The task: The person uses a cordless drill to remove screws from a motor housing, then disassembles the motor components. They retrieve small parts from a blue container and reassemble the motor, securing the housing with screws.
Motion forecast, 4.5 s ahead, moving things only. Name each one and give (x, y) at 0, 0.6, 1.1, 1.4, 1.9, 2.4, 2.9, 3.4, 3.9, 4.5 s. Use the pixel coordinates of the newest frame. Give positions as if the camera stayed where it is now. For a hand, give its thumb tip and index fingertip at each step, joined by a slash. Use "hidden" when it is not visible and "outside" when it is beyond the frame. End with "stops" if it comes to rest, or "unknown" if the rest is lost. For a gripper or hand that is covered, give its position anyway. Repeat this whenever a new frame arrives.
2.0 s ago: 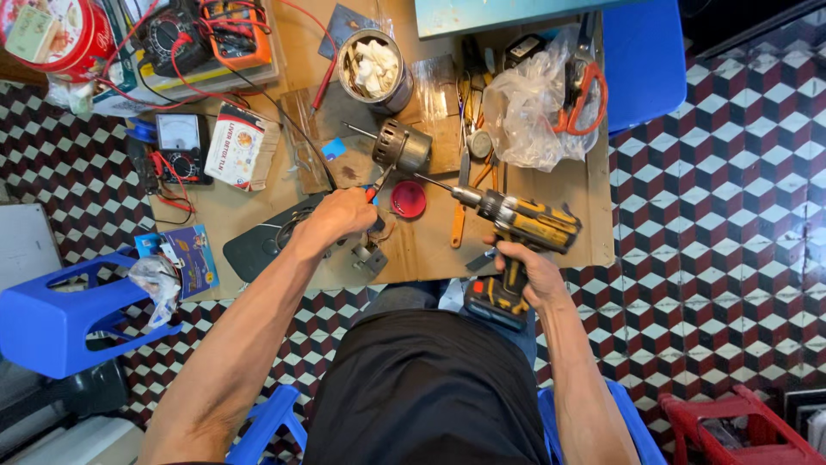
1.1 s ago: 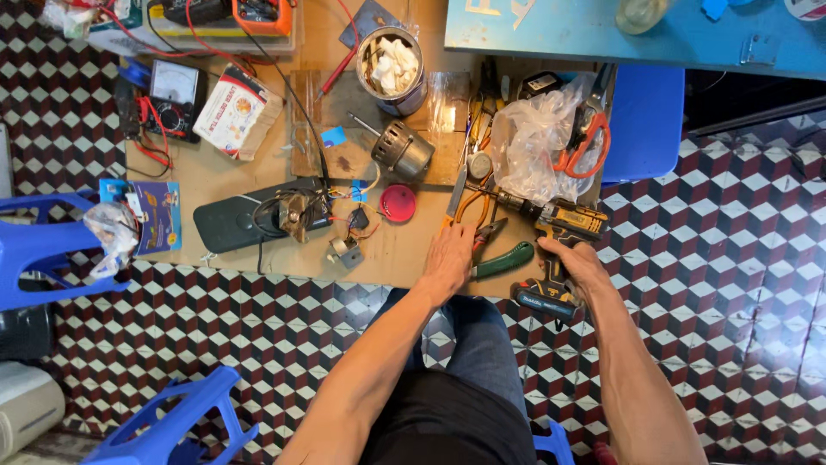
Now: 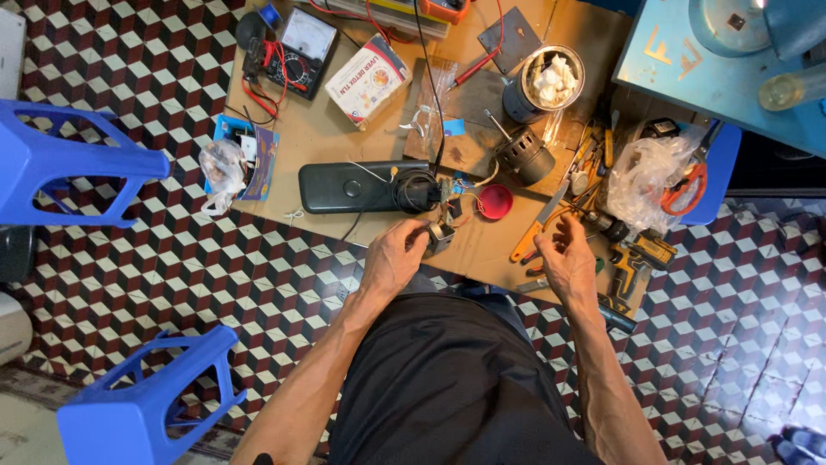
left hand: (424, 235)/(424, 224) (414, 263)/(411, 249) (412, 276)/(409, 263) (414, 279)/(410, 267) (411, 282)/(406, 268) (415, 287)/(409, 274) (411, 291)/(406, 278) (409, 299)/(405, 287) (405, 302)/(401, 290) (455, 253)/(453, 241)
right hand: (538, 237)/(564, 215) (499, 217)/(496, 213) (478, 210)/(478, 199) (478, 207)/(481, 202) (483, 200)/(480, 193) (479, 204)/(480, 198) (482, 202)/(485, 197) (485, 201)/(492, 199) (476, 198)/(483, 193) (493, 205)/(497, 205)

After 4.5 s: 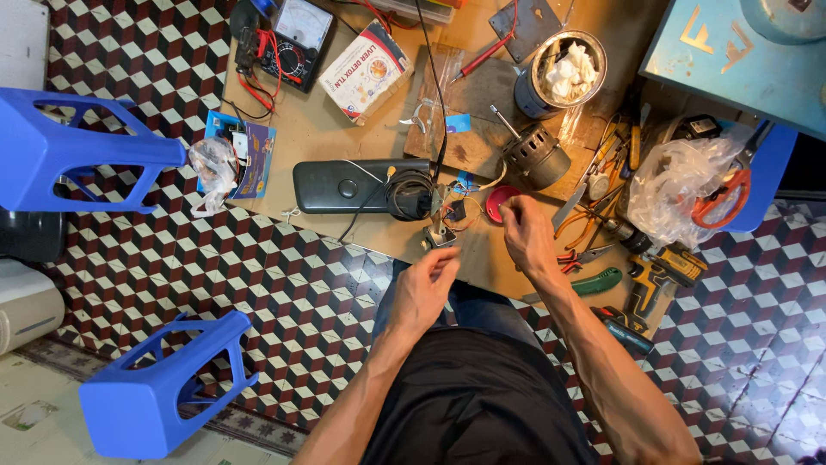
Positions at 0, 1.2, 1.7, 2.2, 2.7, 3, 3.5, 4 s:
metal fan motor with wiring: (537, 158) (537, 158) (533, 150) (547, 143) (511, 187) (497, 187) (488, 187) (501, 185)
left hand: (455, 262)/(454, 248) (465, 245)/(462, 236) (377, 264)/(379, 263) (388, 246)/(394, 245) (416, 206)/(424, 206) (421, 209)/(427, 207) (422, 208)/(430, 200) (409, 207)/(417, 199)
right hand: (503, 210)/(508, 209) (506, 217)/(500, 198) (508, 164)/(526, 108) (526, 167)/(566, 110) (485, 220)/(526, 155) (471, 221)/(508, 157) (461, 220)/(499, 157) (472, 219)/(511, 157)

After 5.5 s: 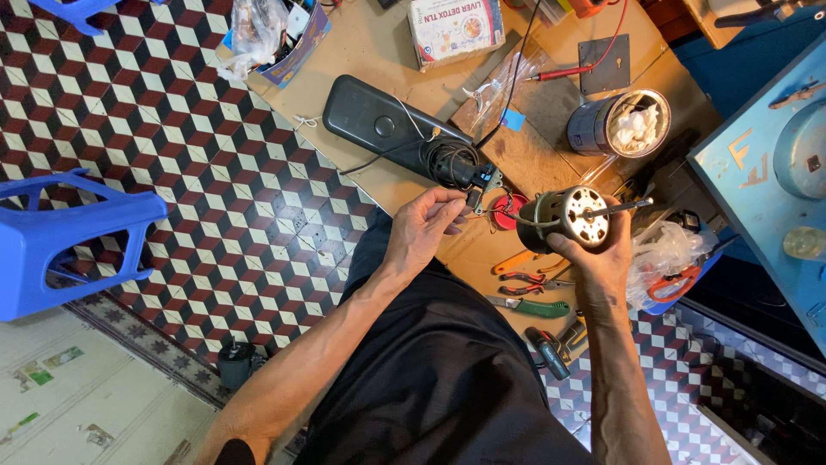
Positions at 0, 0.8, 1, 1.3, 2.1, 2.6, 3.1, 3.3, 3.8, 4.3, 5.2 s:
metal fan motor with wiring: (565, 220) (556, 226) (558, 228) (567, 221) (549, 256) (514, 263) (523, 241) (522, 236) (527, 232) (531, 234) (541, 223)
left hand: (458, 203)/(464, 200) (455, 217)/(460, 213) (465, 228)/(470, 227) (495, 223)/(500, 226) (470, 236)/(475, 231) (470, 230)/(473, 223) (476, 220)/(490, 220) (481, 221)/(489, 219) (482, 219)/(493, 215) (485, 220)/(496, 218) (433, 203)/(436, 202)
right hand: (553, 239)/(595, 198) (555, 235)/(580, 203) (540, 249)/(575, 202) (541, 251)/(582, 195) (528, 302)/(545, 224) (501, 304)/(519, 224) (513, 291)/(527, 202) (517, 281)/(541, 202) (503, 268)/(555, 201) (501, 262)/(556, 210) (511, 244)/(559, 201)

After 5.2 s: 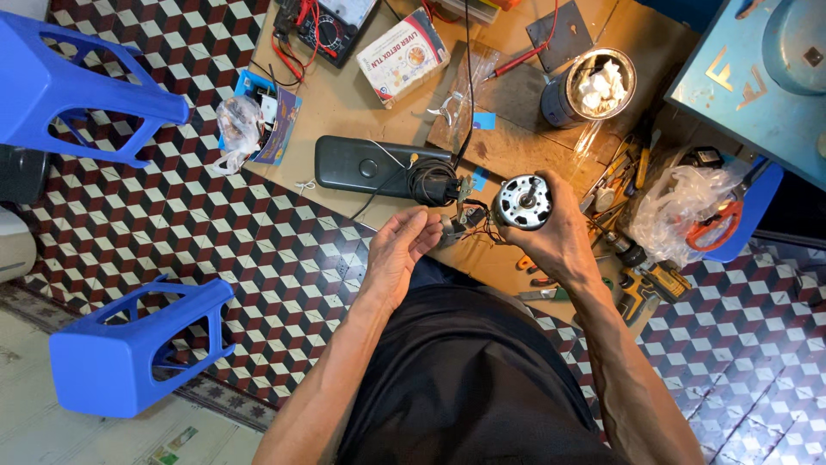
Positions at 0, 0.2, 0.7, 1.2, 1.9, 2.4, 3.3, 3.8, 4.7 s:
metal fan motor with wiring: (524, 203) (517, 206) (540, 218) (572, 195) (545, 161) (546, 173) (541, 185) stops
small blue plastic piece: (484, 121) (484, 121) (484, 121) (484, 121) (484, 121) (484, 121) (484, 121) (476, 149) hidden
small blue plastic piece: (479, 180) (479, 180) (479, 180) (479, 180) (479, 180) (479, 180) (479, 180) (479, 180) (491, 205)
left hand: (419, 216)/(425, 213) (415, 216)/(421, 209) (430, 173)/(438, 175) (413, 224)/(419, 225) (447, 261)/(455, 264) (475, 261)/(471, 261) (498, 135)/(489, 139) (469, 156)/(466, 138) (478, 157)/(476, 144)
right hand: (506, 231)/(542, 175) (498, 237)/(533, 175) (515, 240)/(564, 198) (541, 213)/(599, 179) (532, 182)/(561, 137) (526, 196)/(568, 145) (526, 291)/(542, 285) (493, 217)/(487, 222) (492, 222)/(495, 228)

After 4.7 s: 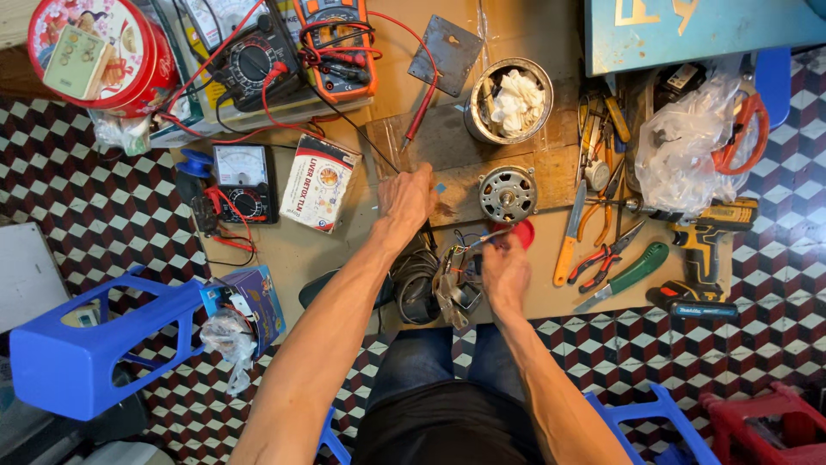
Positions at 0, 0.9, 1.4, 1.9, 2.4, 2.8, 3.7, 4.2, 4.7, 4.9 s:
blue parts container with hinged lid: outside outside outside outside outside outside outside (641, 194) (532, 137) (492, 125)
open can of white grease: (510, 102) (510, 102) (510, 102) (510, 102) (510, 102) (510, 102) (510, 102) (504, 91) (429, 144) (412, 159)
small blue plastic piece: hidden (338, 272) (216, 267) (225, 283) hidden hidden hidden hidden hidden hidden
small blue plastic piece: (472, 242) (307, 334) (205, 285) (220, 293) hidden hidden hidden hidden hidden hidden
left hand: (435, 193)/(425, 182) (330, 307)/(345, 293) (199, 277)/(200, 280) (209, 266)/(201, 289) (385, 234)/(386, 239) (359, 243)/(355, 247) (374, 225)/(365, 229) (480, 86)/(462, 106) (404, 148)/(393, 168) (388, 173)/(378, 194)
right hand: (489, 242)/(496, 243) (338, 294)/(332, 272) (433, 294)/(431, 256) (703, 241)/(677, 218) outside outside outside (665, 202)/(649, 201) (560, 141)/(558, 137) (518, 128)/(518, 125)

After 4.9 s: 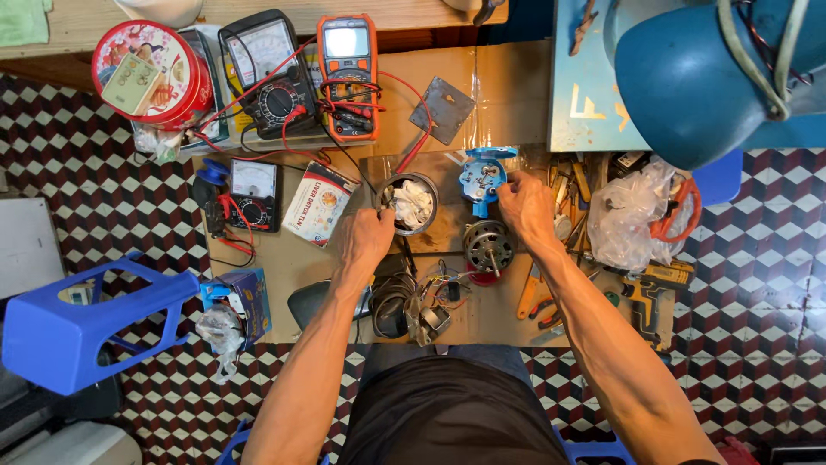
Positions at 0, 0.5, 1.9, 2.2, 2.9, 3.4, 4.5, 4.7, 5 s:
blue parts container with hinged lid: (483, 180) (466, 189) (464, 193) (464, 192) (463, 189) (466, 174) stops
left hand: (387, 209)/(377, 225) (371, 225)/(369, 226) (449, 163)/(452, 169) (451, 180)/(448, 170) (451, 167)/(444, 166) stops
right hand: (505, 184)/(506, 181) (498, 190)/(500, 180) (501, 216)/(482, 196) (503, 217)/(482, 196) (464, 192)/(469, 180) (460, 189)/(467, 185) (464, 189)/(471, 186) stops

